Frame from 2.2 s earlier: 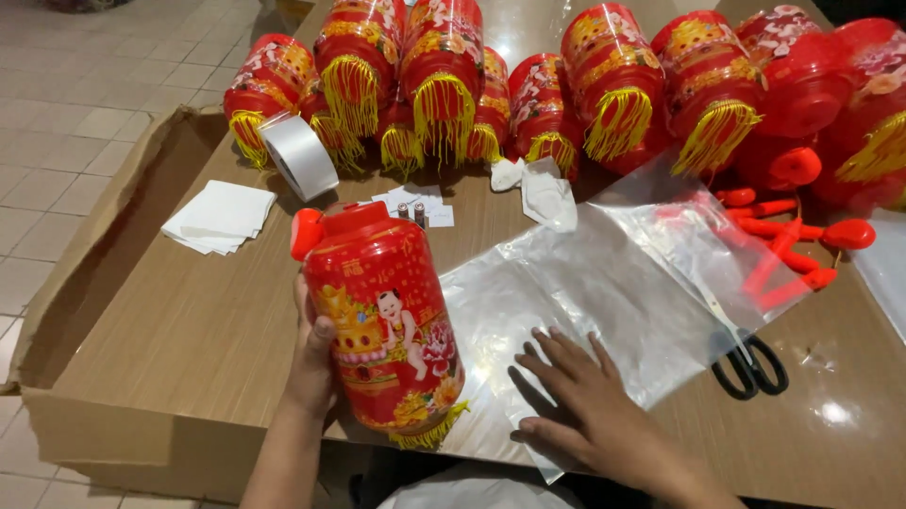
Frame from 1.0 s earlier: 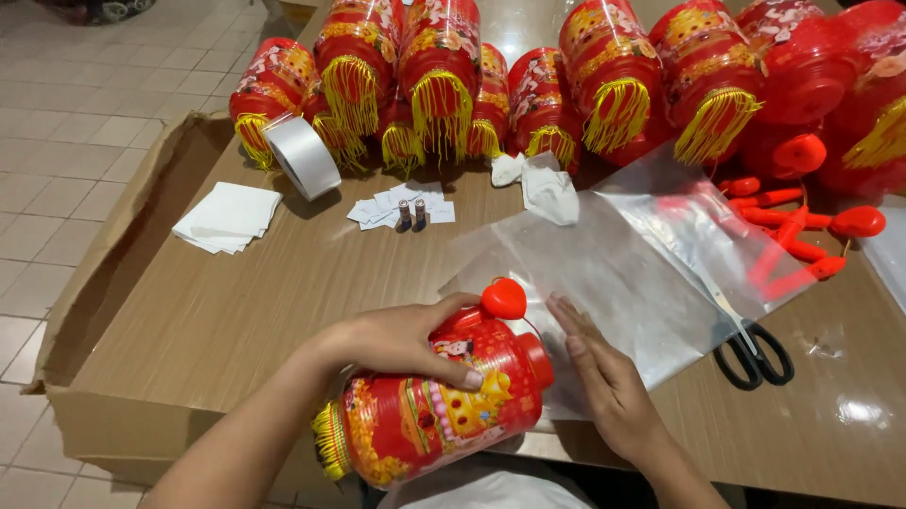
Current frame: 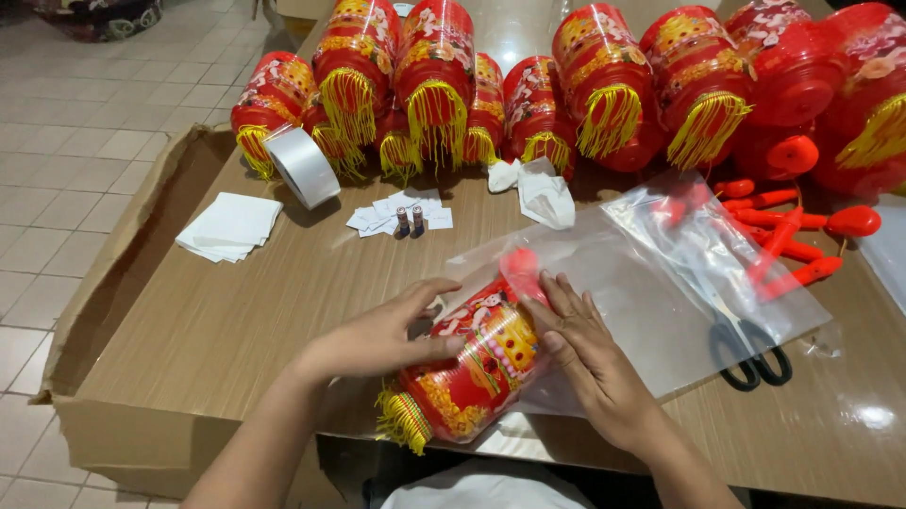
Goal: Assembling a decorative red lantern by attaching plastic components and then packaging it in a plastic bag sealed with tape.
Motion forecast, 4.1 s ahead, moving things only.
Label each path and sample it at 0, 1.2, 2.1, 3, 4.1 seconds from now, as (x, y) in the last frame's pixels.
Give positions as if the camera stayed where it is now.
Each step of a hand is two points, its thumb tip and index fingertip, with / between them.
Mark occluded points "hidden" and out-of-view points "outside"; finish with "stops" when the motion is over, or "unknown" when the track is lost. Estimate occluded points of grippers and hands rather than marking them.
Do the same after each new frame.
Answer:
red lantern with yellow tassel: (470, 359) (609, 293) (605, 281) (566, 284) (582, 247)
clear plastic bag: (637, 300) (637, 287) (592, 319) (597, 336) (587, 324)
left hand: (461, 344)/(462, 290) (552, 323)/(568, 268) (470, 442)/(489, 402) (489, 410)/(493, 383) (508, 345)/(561, 344)
right hand: (550, 340)/(524, 295) (507, 384)/(466, 344) (706, 308)/(712, 266) (661, 290)/(649, 287) (661, 371)/(625, 337)

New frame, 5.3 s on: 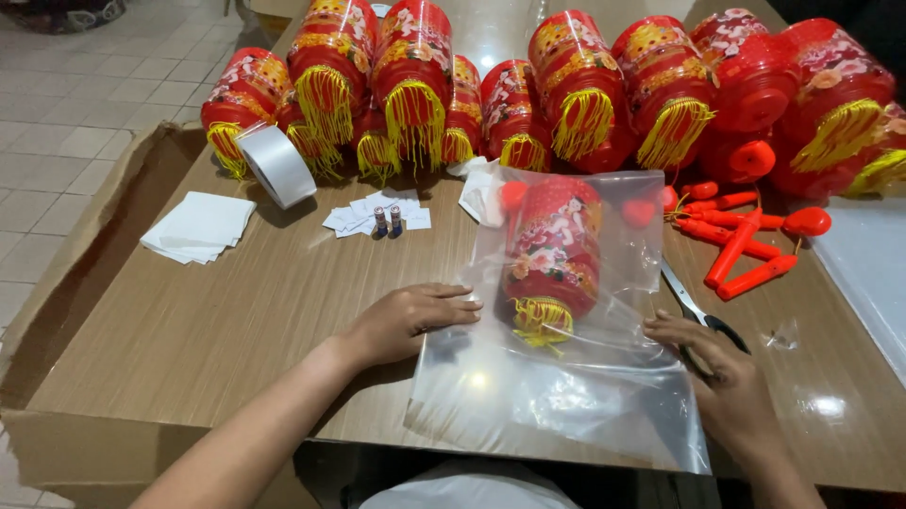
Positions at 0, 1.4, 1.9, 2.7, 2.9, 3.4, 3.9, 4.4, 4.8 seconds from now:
clear plastic bag: (563, 322) (567, 260) (566, 261) (567, 258) (573, 252) (554, 272) stops
roll of clear tape: (276, 167) (276, 167) (276, 167) (276, 167) (276, 167) (274, 162) (275, 165) (364, 256) (431, 386)
left hand: (447, 329)/(477, 320) (472, 253)/(478, 270) (475, 256)/(468, 273) (568, 297)/(568, 261) (552, 271)/(562, 243) (283, 150)/(261, 139) (294, 171)/(281, 165) (369, 322)/(382, 314) (434, 439)/(443, 436)
right hand: (659, 368)/(649, 333) (661, 296)/(644, 302) (651, 297)/(644, 311) (658, 289)/(673, 276) (572, 298)/(563, 264) (546, 366)/(543, 344) (472, 499)/(455, 492) (494, 468)/(470, 429) (442, 445)/(464, 358)

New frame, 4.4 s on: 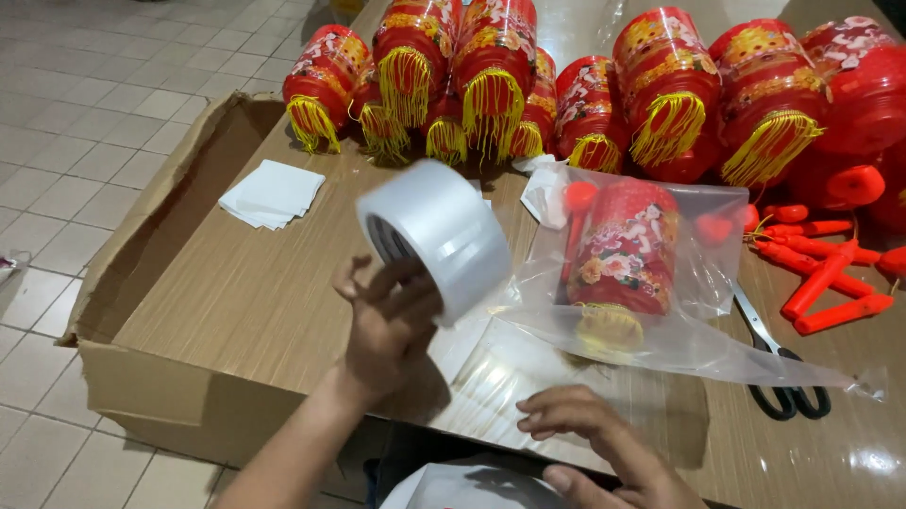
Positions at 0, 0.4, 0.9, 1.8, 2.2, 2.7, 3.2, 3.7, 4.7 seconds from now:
roll of clear tape: (435, 240) (486, 378) (526, 406) (539, 416) (540, 416) (538, 415) (541, 418) (532, 417) (541, 409)
left hand: (431, 306)/(447, 300) (486, 431)/(494, 429) (485, 391)/(490, 367) (547, 358)/(539, 366) (553, 352)/(540, 360) (551, 354)/(541, 361) (550, 363)/(547, 358) (544, 379)/(542, 363) (558, 378)/(561, 373)
right hand: (555, 470)/(531, 427) (495, 438)/(521, 355) (525, 383)/(516, 330) (544, 377)/(525, 358) (544, 385)/(533, 350) (545, 380)/(531, 356) (543, 379)/(525, 355) (538, 373)/(527, 353) (550, 361)/(535, 338)

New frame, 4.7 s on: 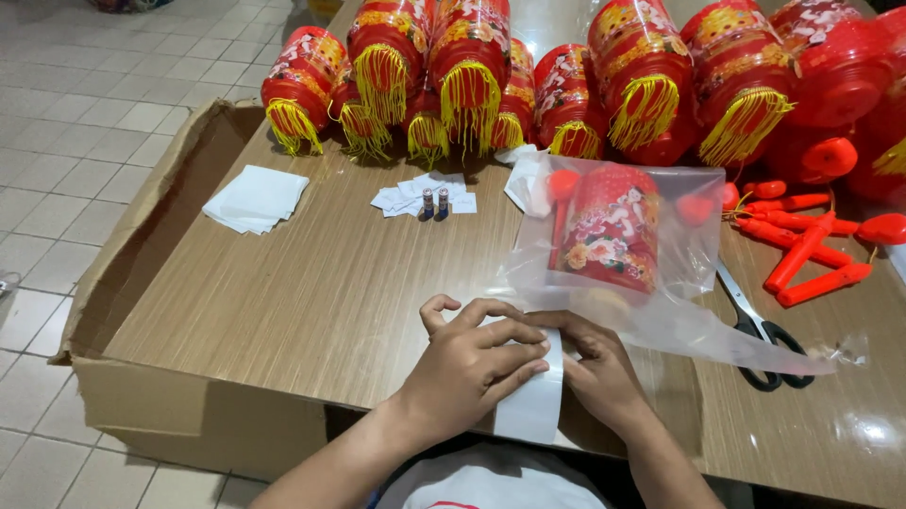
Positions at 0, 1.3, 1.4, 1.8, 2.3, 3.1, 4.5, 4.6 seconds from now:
roll of clear tape: (529, 392) (517, 390) (516, 389) (517, 383) (520, 378) (519, 381) (464, 369) (465, 368)
left hand: (544, 360)/(548, 356) (533, 380)/(575, 248) (536, 383)/(578, 248) (519, 364)/(567, 251) (479, 370)/(490, 334) (465, 373)/(545, 341) (379, 308)/(484, 315) (381, 305)/(484, 312)
right hand: (539, 346)/(524, 325) (545, 396)/(531, 328) (536, 382)/(522, 346) (545, 360)/(543, 364) (531, 349)/(541, 348) (530, 344)/(543, 346) (752, 339)/(759, 326) (755, 352)/(761, 328)

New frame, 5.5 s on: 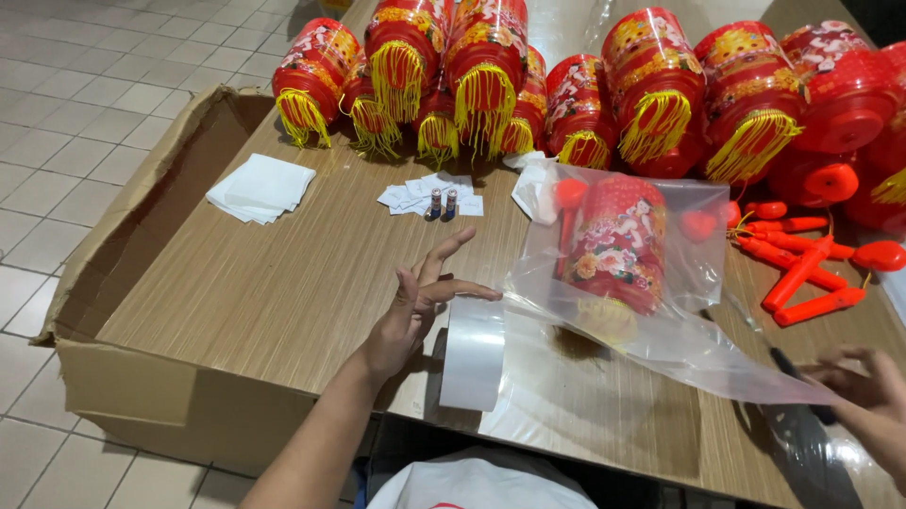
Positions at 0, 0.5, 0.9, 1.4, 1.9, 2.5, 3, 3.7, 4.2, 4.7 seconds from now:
roll of clear tape: (473, 356) (473, 352) (474, 357) (470, 360) (470, 359) (470, 363) (471, 359) (471, 359) (464, 344) (368, 236)
black-handled scissors: (779, 356) (696, 445) (627, 389) (593, 339) (593, 338) (600, 340) (610, 339) (694, 379) (825, 317) (759, 339)
small strip of clear tape: hidden hidden hidden hidden hidden hidden (472, 298) (429, 231) (428, 261) (318, 209)
left hand: (399, 270)/(494, 297) (399, 266)/(495, 292) (396, 267)/(493, 298) (397, 263)/(496, 306) (393, 263)/(494, 307) (397, 273)/(496, 307) (425, 294)/(495, 295) (449, 361)/(410, 219) (465, 394)/(418, 256) (378, 263)/(292, 176)
right hand: (813, 388)/(826, 359) (784, 426)/(756, 436) (644, 460)/(639, 378) (612, 404)/(604, 330) (616, 399)/(601, 329) (621, 383)/(621, 338) (629, 385)/(630, 333) (723, 459)/(722, 364) (823, 346)/(832, 329) (742, 361)/(766, 347)

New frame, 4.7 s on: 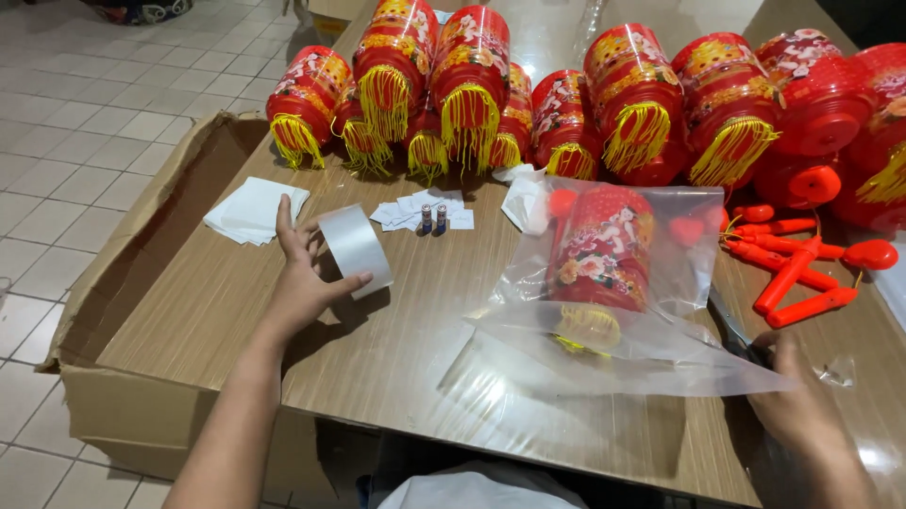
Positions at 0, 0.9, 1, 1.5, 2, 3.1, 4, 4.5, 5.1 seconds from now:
clear plastic bag: (609, 290) (609, 290) (609, 290) (616, 266) (615, 273) (609, 254) (596, 246) (609, 256) (605, 254)
roll of clear tape: (354, 252) (331, 161) stops
small strip of clear tape: (307, 226) (464, 245) (492, 266) (488, 202) (485, 194) (587, 249) (586, 249) (608, 238) (595, 250)
left hand: (368, 277)/(282, 196) (483, 353)/(456, 238) (499, 343)/(480, 233) (512, 246)/(488, 191) (521, 249)/(477, 194) (569, 301)/(589, 242) (558, 292)/(578, 234) (577, 331)/(594, 268) (577, 338)/(600, 270)
right hand: (734, 363)/(758, 348) (737, 401)/(752, 349) (724, 420)/(726, 343) (711, 318)/(691, 325) (694, 318)/(691, 350) (591, 265)/(591, 249) (603, 262)/(596, 257) (625, 228)/(638, 229) (591, 252)/(597, 237)

